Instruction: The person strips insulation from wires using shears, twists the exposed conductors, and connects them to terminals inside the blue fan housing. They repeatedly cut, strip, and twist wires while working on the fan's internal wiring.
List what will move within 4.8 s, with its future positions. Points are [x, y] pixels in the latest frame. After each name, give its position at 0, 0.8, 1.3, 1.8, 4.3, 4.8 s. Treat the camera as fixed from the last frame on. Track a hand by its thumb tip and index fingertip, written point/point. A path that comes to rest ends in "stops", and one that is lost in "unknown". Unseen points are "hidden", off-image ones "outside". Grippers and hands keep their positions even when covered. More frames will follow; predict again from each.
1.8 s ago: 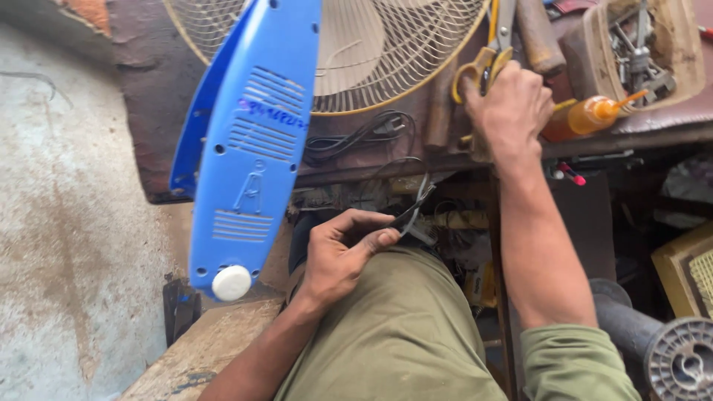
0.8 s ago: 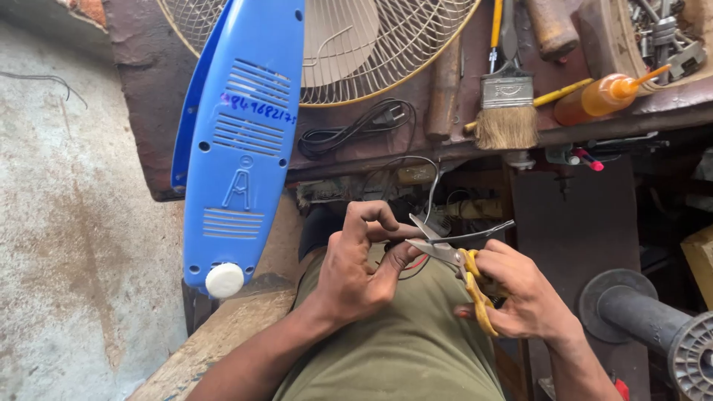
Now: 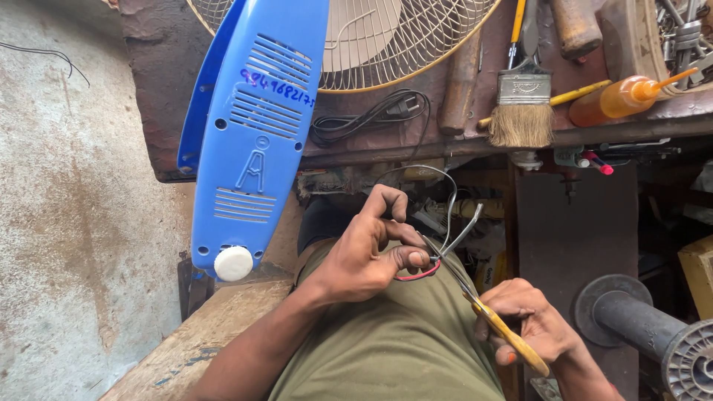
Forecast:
yellow-handled scissors: [481, 306] [488, 198] [507, 175] [513, 206] [470, 252] [415, 259]
cable with red and grey wire ends: [442, 247] [431, 201] [418, 183] hidden hidden [469, 119]
left hand: [423, 256]/[401, 221] [408, 246]/[417, 233] [400, 226]/[403, 222] [424, 229]/[420, 226] unknown
right hand: [509, 366]/[486, 336] [429, 249]/[442, 242] [460, 169]/[481, 160] [409, 161]/[431, 150] [439, 273]/[450, 276] [391, 269]/[399, 272]

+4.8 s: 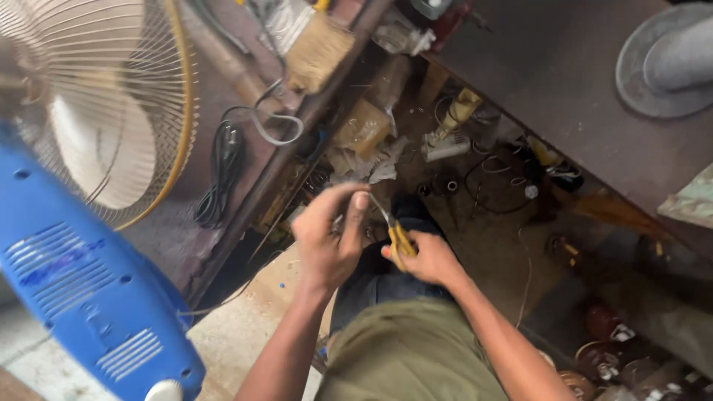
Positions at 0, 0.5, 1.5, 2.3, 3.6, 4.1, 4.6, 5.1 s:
yellow-handled scissors: [394, 229] [437, 316] [418, 270] [360, 327] [344, 246] [313, 248] [344, 187] [400, 83]
long white insulation sleeve: hidden hidden [420, 206] [327, 267] [255, 194] [282, 216] [300, 158] [300, 178]
left hand: [364, 193]/[359, 185] [384, 91]/[367, 80] [368, 253]/[375, 235] [299, 316]/[309, 294] [254, 249]/[273, 222] [274, 225]/[297, 219] [296, 165]/[304, 164] [241, 32]/[231, 16]
right hand: [386, 252]/[405, 244] [425, 326]/[428, 333] [427, 315]/[431, 304] [367, 382]/[384, 350] [375, 301]/[391, 269] [322, 303]/[337, 282] [393, 232]/[381, 241] [401, 126]/[404, 132]

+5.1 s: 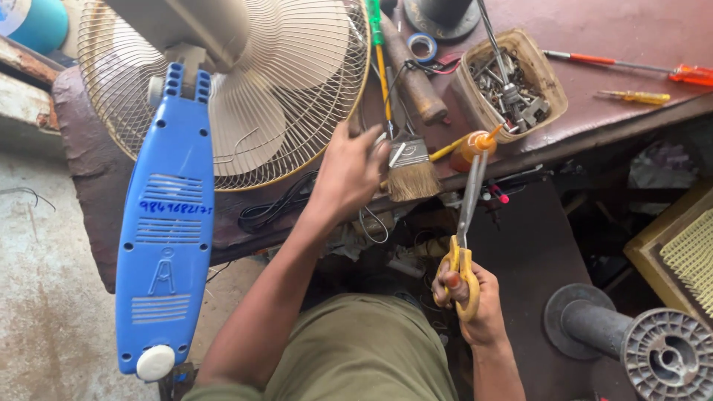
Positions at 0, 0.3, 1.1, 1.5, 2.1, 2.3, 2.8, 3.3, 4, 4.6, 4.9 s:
yellow-handled scissors: [462, 245] [467, 235] [413, 290] [404, 298] [401, 316] [398, 319] [395, 319] [391, 323] [377, 348] [362, 301] [388, 280]
long white insulation sleeve: [367, 269] [366, 275] [359, 269] [351, 276] [354, 280] [355, 285] [349, 289] [347, 292] [275, 361] [321, 308] [347, 290]
left hand: [386, 146]/[383, 130] [388, 273]/[396, 226] [367, 269]/[367, 259] [367, 275]/[367, 265] [361, 284]/[362, 276] [361, 289]/[361, 281] [350, 292]/[352, 288] [350, 293]/[350, 288] [328, 323]/[339, 312] [356, 269]/[364, 266] [378, 241]/[387, 239]
right hand: [453, 276]/[441, 272] [413, 280]/[427, 262] [405, 350]/[418, 303] [397, 361]/[416, 322] [397, 375]/[420, 338] [399, 379]/[419, 342] [393, 381]/[416, 342] [392, 386]/[411, 344] outside/[402, 372] [404, 356]/[362, 329] [439, 337]/[390, 322]

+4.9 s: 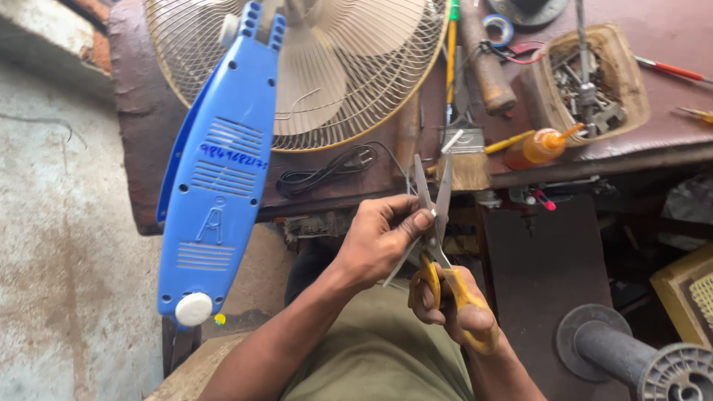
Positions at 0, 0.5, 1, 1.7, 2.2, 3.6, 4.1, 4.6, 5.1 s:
yellow-handled scissors: [437, 256] [517, 203] [499, 247] [545, 283] [551, 286] [551, 302] stops
cable with red and grey wire ends: [410, 173] [410, 173] [410, 173] [410, 173] [410, 173] [410, 173] [410, 173] [410, 173] [429, 173]
long white insulation sleeve: [403, 256] [538, 117] [546, 206] [552, 270] [558, 264] stops
short white sleeve piece: [452, 141] [452, 141] [452, 141] [452, 141] hidden [444, 276] [453, 270] [496, 237] [463, 274]
short white sleeve piece: hidden hidden [445, 113] [432, 137] stops
left hand: [432, 215]/[438, 216] [501, 115]/[498, 104] [460, 91]/[461, 90] [480, 290]/[471, 280] [465, 152]/[459, 147] [440, 289]/[438, 267] [432, 276]/[445, 258] [486, 120]/[492, 103] [537, 48]/[539, 43]
right hand: [487, 317]/[428, 300] [515, 245]/[479, 243] [472, 266]/[470, 272] [503, 274]/[510, 280] [532, 280]/[542, 299] [459, 286]/[458, 268] [448, 274]/[451, 262] [511, 238]/[523, 218] [479, 269]/[482, 257]

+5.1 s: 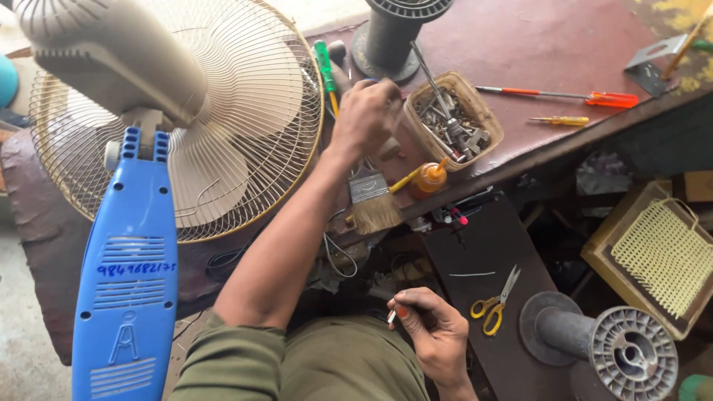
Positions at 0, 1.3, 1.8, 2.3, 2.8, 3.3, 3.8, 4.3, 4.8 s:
cable with red and grey wire ends: [332, 228] [262, 395] [257, 399] outside outside outside outside outside [273, 391]
short white sleeve piece: [392, 315] [371, 309] [355, 335] [332, 355] [334, 355] [342, 378] [334, 377] [344, 348] [302, 348]
left hand: [396, 96]/[397, 91] [319, 381]/[312, 366] [323, 378]/[311, 358] [315, 379]/[275, 318] [318, 376]/[281, 315] outside/[304, 340] outside/[304, 337] [326, 371]/[329, 355] [305, 366]/[314, 345]
right hand: [399, 311]/[397, 299] [383, 317]/[377, 297] [350, 339]/[365, 316] [339, 372]/[349, 312] [335, 361]/[347, 333] [352, 383]/[347, 355] [355, 359]/[361, 335] [362, 337]/[370, 315] [340, 377]/[338, 359]

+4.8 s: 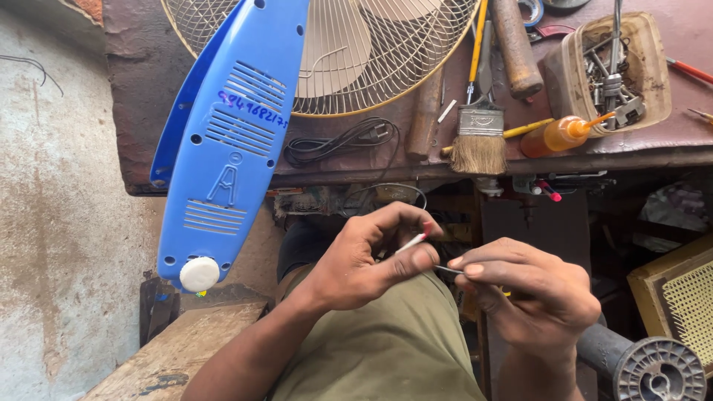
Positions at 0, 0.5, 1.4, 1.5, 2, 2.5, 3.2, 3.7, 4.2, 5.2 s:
cable with red and grey wire ends: [435, 258] [404, 232] [390, 216] [396, 216] [402, 223] [404, 216] [402, 208] [416, 211] [422, 216] [412, 220]
short white sleeve piece: [410, 244] [372, 231] [363, 215] [371, 214] [376, 243] [374, 233] [371, 221] [396, 214] [397, 235] [391, 242]
short white sleeve piece: [447, 110] [447, 110] [457, 116] [447, 171] [436, 230] [436, 211] [441, 202] [455, 205] [494, 222] [473, 231]
left hand: [433, 256]/[436, 242] [414, 246]/[413, 243] [410, 230]/[409, 215] [422, 233]/[421, 205] [433, 243]/[434, 219] [430, 225]/[433, 204] [427, 211]/[425, 195] [434, 222]/[430, 197] [439, 229]/[432, 224] [434, 235]/[426, 225]
right hand: [462, 279]/[475, 260] [455, 124]/[448, 116] [465, 121]/[468, 115] [465, 172]/[469, 162] [449, 237]/[442, 221] [435, 226]/[443, 208] [438, 207]/[441, 201] [448, 222]/[458, 195] [496, 234]/[522, 216] [475, 241]/[502, 226]

